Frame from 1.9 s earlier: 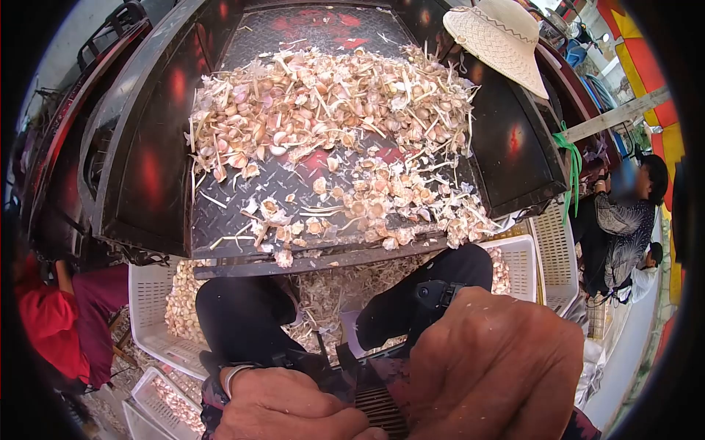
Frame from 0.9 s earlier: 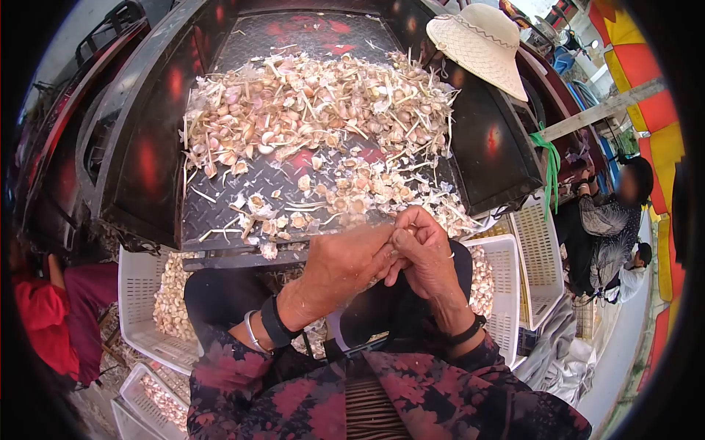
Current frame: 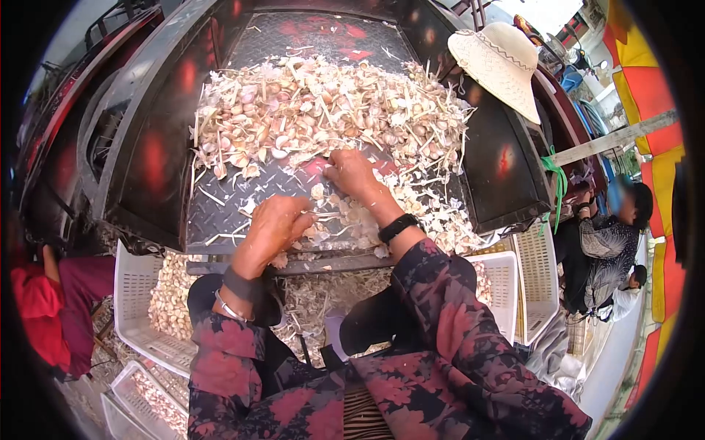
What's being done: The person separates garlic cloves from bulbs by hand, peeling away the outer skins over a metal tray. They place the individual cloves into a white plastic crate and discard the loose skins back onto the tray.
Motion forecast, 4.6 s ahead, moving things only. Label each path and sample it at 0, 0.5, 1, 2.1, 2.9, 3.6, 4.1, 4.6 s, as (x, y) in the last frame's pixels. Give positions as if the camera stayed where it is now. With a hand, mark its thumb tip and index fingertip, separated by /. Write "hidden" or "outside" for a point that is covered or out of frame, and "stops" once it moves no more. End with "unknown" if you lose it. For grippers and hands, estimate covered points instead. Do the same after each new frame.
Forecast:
pale garlic clove: hidden (323, 185) (335, 196) hidden (475, 377) (461, 246) hidden hidden
left hand: (310, 217)/(307, 210) (320, 198)/(316, 192) (314, 194)/(322, 191) (306, 195)/(312, 190) (268, 175)/(265, 159) (299, 211)/(312, 187) (290, 211)/(291, 202) (291, 209)/(289, 198)
right hand: (325, 168)/(333, 160) (325, 183)/(317, 183) (345, 183)/(334, 186) outside (500, 370)/(496, 349) (463, 239)/(462, 227) (347, 158)/(345, 153) (321, 168)/(327, 166)

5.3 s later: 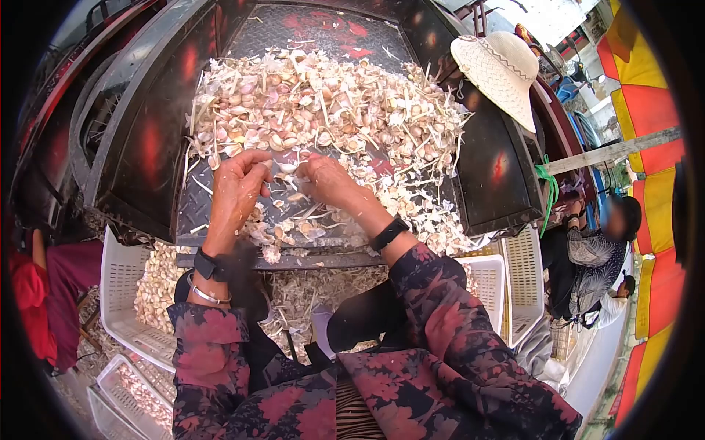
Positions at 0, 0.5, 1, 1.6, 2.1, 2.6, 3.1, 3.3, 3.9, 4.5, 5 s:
white-skinned garlic clove: hidden (320, 189) (411, 333) hidden hidden hidden hidden hidden hidden hidden hidden
left hand: (264, 166)/(270, 158) (318, 199)/(323, 186) (375, 336)/(399, 315) (415, 428)/(436, 430) (320, 210)/(323, 202) (311, 199)/(310, 196) (331, 200)/(334, 190) (339, 204)/(339, 196) (296, 168)/(301, 170) (335, 195)/(336, 180) (321, 178)/(328, 182)
right hand: (306, 181)/(303, 172) (332, 175)/(324, 172) (436, 320)/(427, 306) (501, 415)/(483, 417) (483, 278)/(486, 271) (343, 154)/(347, 149) (339, 190)/(340, 184) (338, 193)/(345, 186) (347, 148)/(351, 145) (346, 190)/(345, 188) (347, 205)/(343, 203)

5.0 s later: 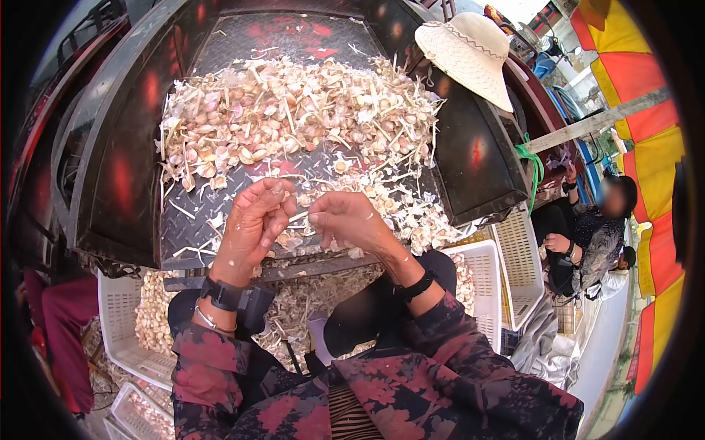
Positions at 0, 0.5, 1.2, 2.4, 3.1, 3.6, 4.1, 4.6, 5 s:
pinkish garlic clove: hidden hidden (294, 201) (305, 196) hidden hidden (255, 215) (253, 225) (255, 221)
left hand: (284, 190)/(293, 192) (261, 183)/(271, 187) (285, 194)/(293, 190) (296, 209)/(300, 191) (350, 406)/(362, 389) (335, 416)/(343, 391) (249, 190)/(270, 195) stops
right hand: (318, 213)/(313, 210) (307, 152)/(314, 149) (295, 209)/(286, 196) (315, 189)/(305, 182) (439, 391)/(406, 396) (421, 384)/(402, 389) (290, 153)/(289, 152) (299, 169)/(302, 162) (264, 143)/(260, 135)

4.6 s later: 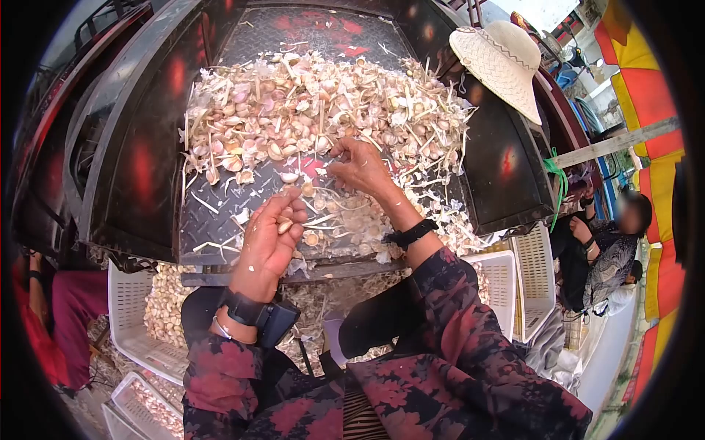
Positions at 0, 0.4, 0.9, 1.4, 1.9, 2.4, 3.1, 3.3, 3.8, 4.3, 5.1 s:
pinkish garlic clove: (283, 224) (285, 220) (275, 217) (284, 220) (270, 217) (292, 216) (288, 215) (285, 214) hidden hidden hidden
garlic clove with papery skin: hidden hidden hidden hidden hidden hidden hidden (327, 151) (316, 179) (382, 243) hidden
left hand: (283, 190)/(295, 191) (278, 187)/(297, 193) (270, 186)/(284, 190) (276, 187)/(296, 191) (266, 184)/(280, 186) (282, 191)/(300, 195) (288, 190)/(294, 192) (286, 190)/(292, 189) (324, 196)/(322, 181) (382, 246)/(384, 238) (534, 307)/(530, 307)
right hand: (331, 169)/(335, 161) (297, 139)/(292, 131) (312, 169)/(316, 162) (303, 166)/(304, 157) (299, 151)/(297, 145) (346, 159)/(342, 146) (331, 146)/(332, 141) (335, 145)/(335, 142) (328, 173)/(336, 175) (401, 251)/(391, 240) (527, 308)/(528, 302)

